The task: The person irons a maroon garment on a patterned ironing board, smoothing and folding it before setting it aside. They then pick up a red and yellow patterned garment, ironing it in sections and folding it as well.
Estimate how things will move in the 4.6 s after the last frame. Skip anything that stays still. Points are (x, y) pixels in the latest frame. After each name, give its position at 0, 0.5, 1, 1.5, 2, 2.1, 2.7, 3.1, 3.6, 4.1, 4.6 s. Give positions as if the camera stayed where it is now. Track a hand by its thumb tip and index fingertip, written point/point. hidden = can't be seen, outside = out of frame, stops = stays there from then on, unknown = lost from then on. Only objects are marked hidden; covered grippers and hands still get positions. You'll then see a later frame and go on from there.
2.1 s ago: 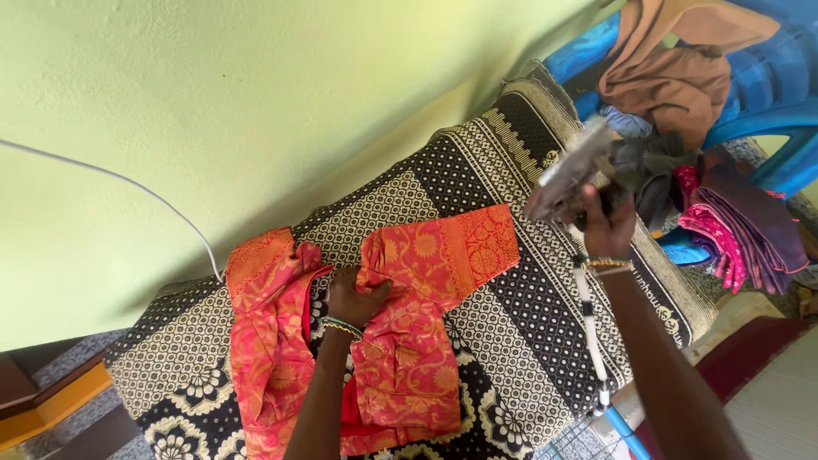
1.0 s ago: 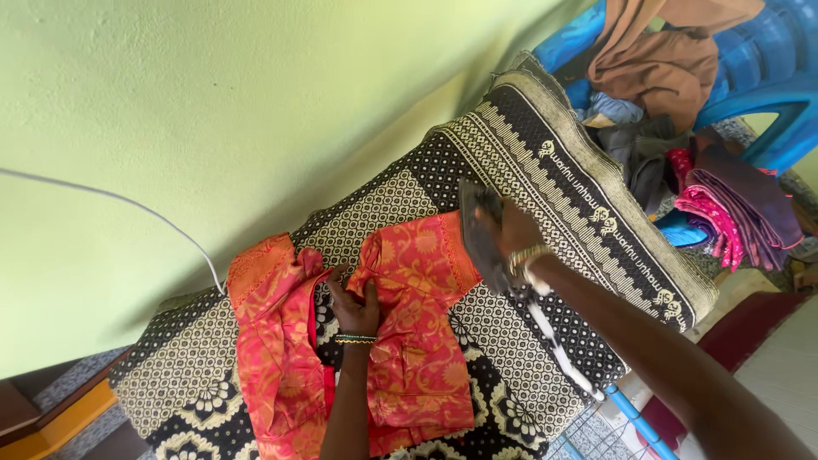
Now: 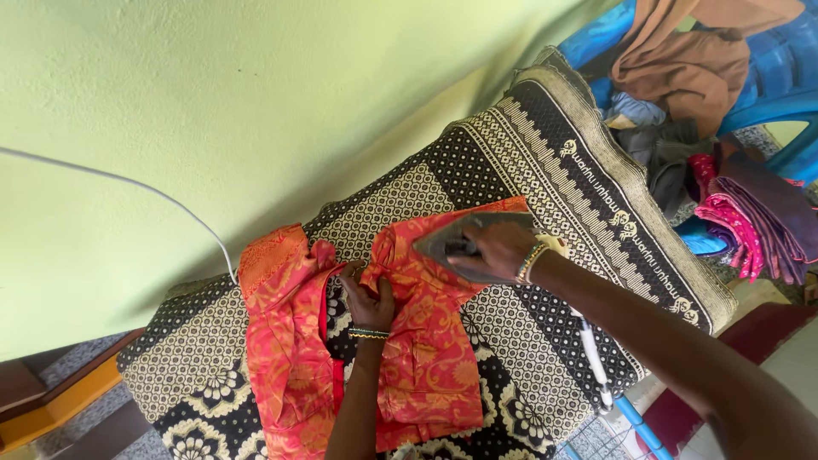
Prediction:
dark electric iron: (476, 247) (467, 246) (460, 251) (457, 268) (460, 240) (459, 237) (533, 235) (558, 250) (592, 253) (610, 168) (625, 200)
left hand: (381, 277)/(359, 262) (383, 276)/(361, 261) (383, 278)/(362, 265) (381, 276)/(361, 261) (381, 272)/(362, 263) (379, 272)/(358, 258) (376, 273)/(363, 258) (481, 263)/(461, 224) (503, 286)/(483, 239) (505, 286)/(483, 236) (438, 256)/(437, 240)
right hand: (454, 267)/(469, 241) (447, 265)/(462, 237) (442, 263)/(453, 236) (444, 283)/(454, 249) (435, 221)/(458, 203) (437, 215)/(461, 200) (510, 202)/(537, 207) (539, 225)/(559, 225) (609, 222)/(599, 257) (676, 178)/(634, 184) (671, 217)/(649, 206)

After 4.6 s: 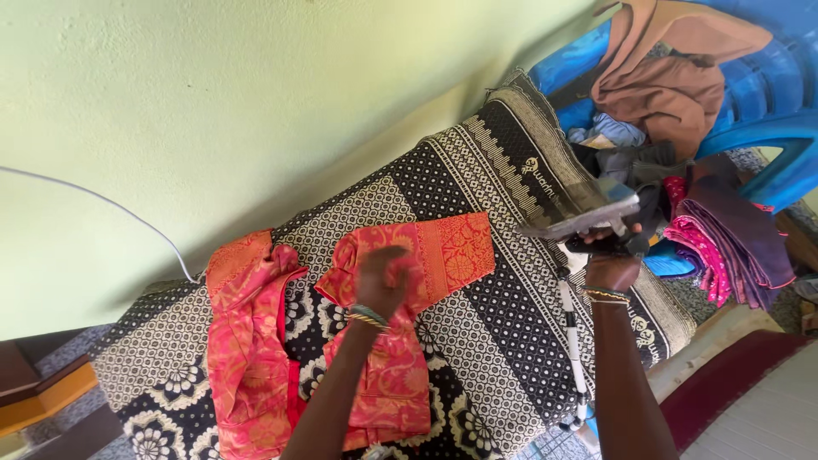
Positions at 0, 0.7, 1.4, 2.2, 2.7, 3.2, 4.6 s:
red and gold patterned blouse: (337, 332) (341, 341) (322, 280) (347, 277) (347, 275) (352, 269) (346, 274)
dark electric iron: (591, 220) (590, 225) (590, 225) (590, 225) (590, 225) (573, 203) (443, 313)
left hand: (406, 270)/(406, 254) (346, 296)/(329, 288) (306, 224)/(296, 219) (383, 334)/(364, 310) (387, 334)/(364, 306) (390, 330)/(369, 301) (382, 333)/(362, 304)
right hand: (645, 237)/(623, 225) (506, 279)/(501, 276) (457, 185)/(461, 181) (475, 307)/(470, 285) (567, 275)/(604, 266) (592, 228)/(597, 222) (436, 293)/(452, 284)

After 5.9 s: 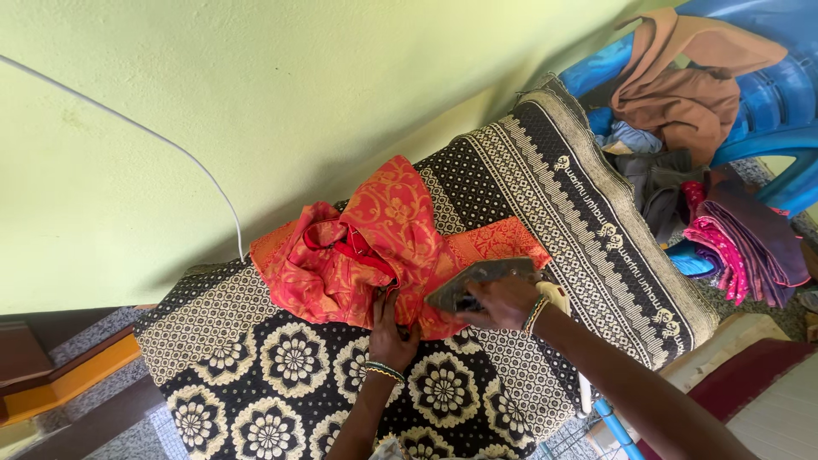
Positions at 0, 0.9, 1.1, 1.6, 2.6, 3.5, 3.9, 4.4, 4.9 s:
dark electric iron: (486, 293) (497, 272) (494, 268) (503, 266) (532, 245) (584, 264) (610, 175) (622, 192) (628, 199)
left hand: (415, 322)/(394, 286) (417, 321)/(390, 285) (415, 317)/(389, 281) (466, 311)/(442, 266) (465, 310)/(441, 266) (518, 310)/(502, 256) (517, 312)/(501, 255) (517, 314)/(503, 257) (499, 314)/(497, 264)
right hand: (462, 318)/(476, 292) (473, 261)/(497, 247) (474, 251)/(501, 243) (486, 238)/(511, 240) (519, 205)/(545, 215) (563, 251)/(585, 251) (642, 160)/(617, 188) (675, 198)/(637, 208) (688, 210)/(655, 206)

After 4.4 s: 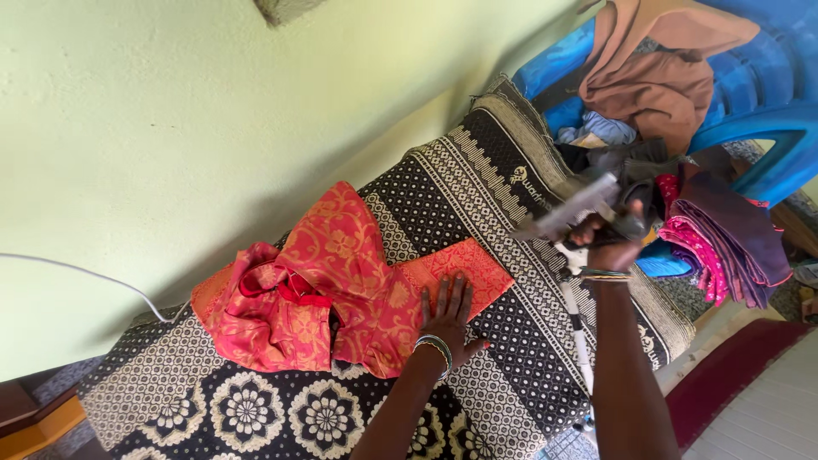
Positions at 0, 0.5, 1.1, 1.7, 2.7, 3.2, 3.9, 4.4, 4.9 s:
red and gold patterned blouse: (336, 289) (336, 287) (341, 293) (379, 310) (422, 312) (416, 352) (320, 431) (293, 291) (337, 296)
dark electric iron: (579, 215) (587, 220) (582, 233) stops
left hand: (486, 342)/(468, 281) (468, 343)/(463, 290) (314, 330)/(272, 297) (455, 438)/(456, 385) (395, 286)/(426, 253) (357, 312)/(358, 271) (379, 350)/(373, 287) (247, 217)/(255, 175) (349, 358)/(363, 345)
right hand: (646, 207)/(606, 220) (661, 219)/(625, 216) (499, 324)/(505, 307) (456, 217)/(442, 198) (513, 351)/(501, 344) (571, 320)/(562, 326) (444, 337)/(423, 317) (467, 241)/(464, 233) (500, 317)/(493, 316)

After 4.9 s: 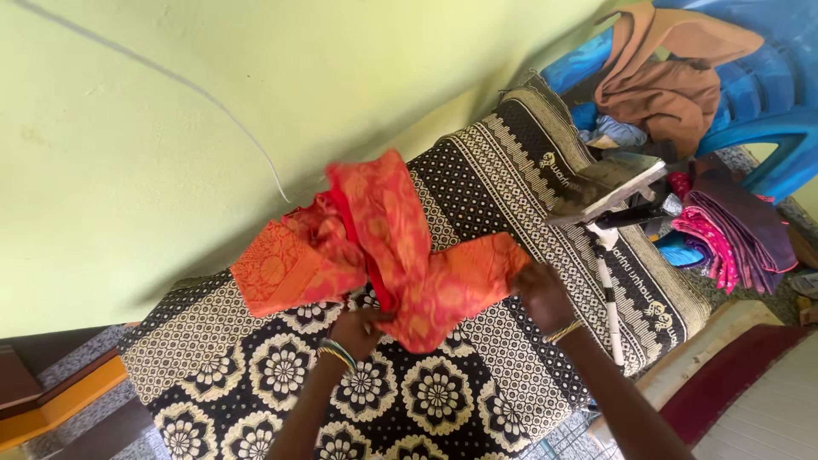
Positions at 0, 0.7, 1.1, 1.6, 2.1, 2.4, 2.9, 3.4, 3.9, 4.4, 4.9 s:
dark electric iron: (615, 193) (615, 193) (615, 193) (615, 193) (594, 175) (525, 214) (487, 267) (476, 279) (466, 283) (481, 291) (499, 259)
left hand: (379, 323)/(393, 311) (386, 311)/(374, 310) (438, 337)/(438, 301) (438, 349)/(426, 307) (439, 352)/(414, 306) (440, 349)/(413, 308) (394, 324)/(378, 322) stops
right hand: (524, 285)/(517, 284) (486, 265)/(498, 235) (514, 257)/(529, 253) (604, 236)/(637, 228) (604, 207)/(606, 197) (531, 233)/(525, 218) (486, 322)/(490, 294) (468, 327)/(476, 300) (450, 326)/(457, 290) (474, 341)/(473, 310) (470, 261)/(493, 249)

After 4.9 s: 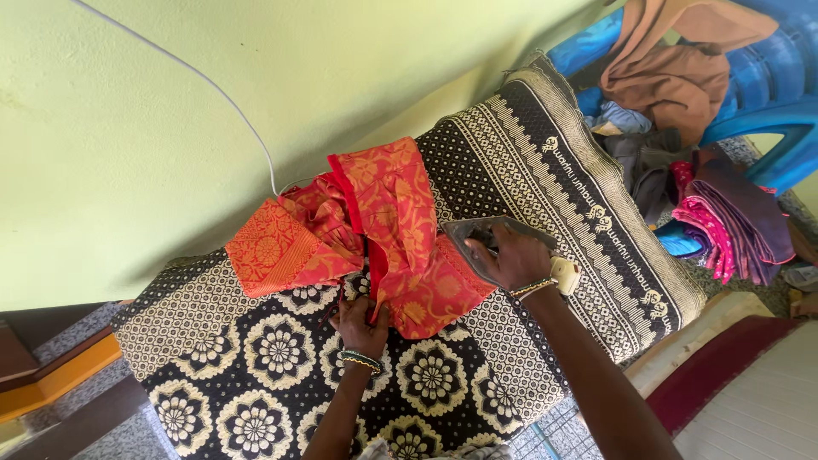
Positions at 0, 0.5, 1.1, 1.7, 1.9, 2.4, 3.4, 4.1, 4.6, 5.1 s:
dark electric iron: (498, 250) (492, 256) (483, 263) (498, 266) (490, 254) (492, 250) (544, 268) (604, 189) (622, 201) (625, 200)
left hand: (387, 306)/(377, 310) (400, 310)/(370, 295) (371, 266)/(361, 268) (377, 271)/(363, 270) (396, 276)/(369, 260) (462, 322)/(439, 256) (479, 315)/(451, 253) (512, 306)/(490, 246) (511, 304)/(492, 245) (480, 316)/(471, 263)
right hand: (469, 249)/(492, 237) (461, 260)/(484, 245) (447, 261)/(467, 251) (472, 250)/(495, 250) (474, 227)/(495, 231) (484, 221)/(495, 229) (539, 242)/(548, 247) (658, 168)/(619, 191) (671, 209)/(641, 222) (671, 217)/(652, 209)

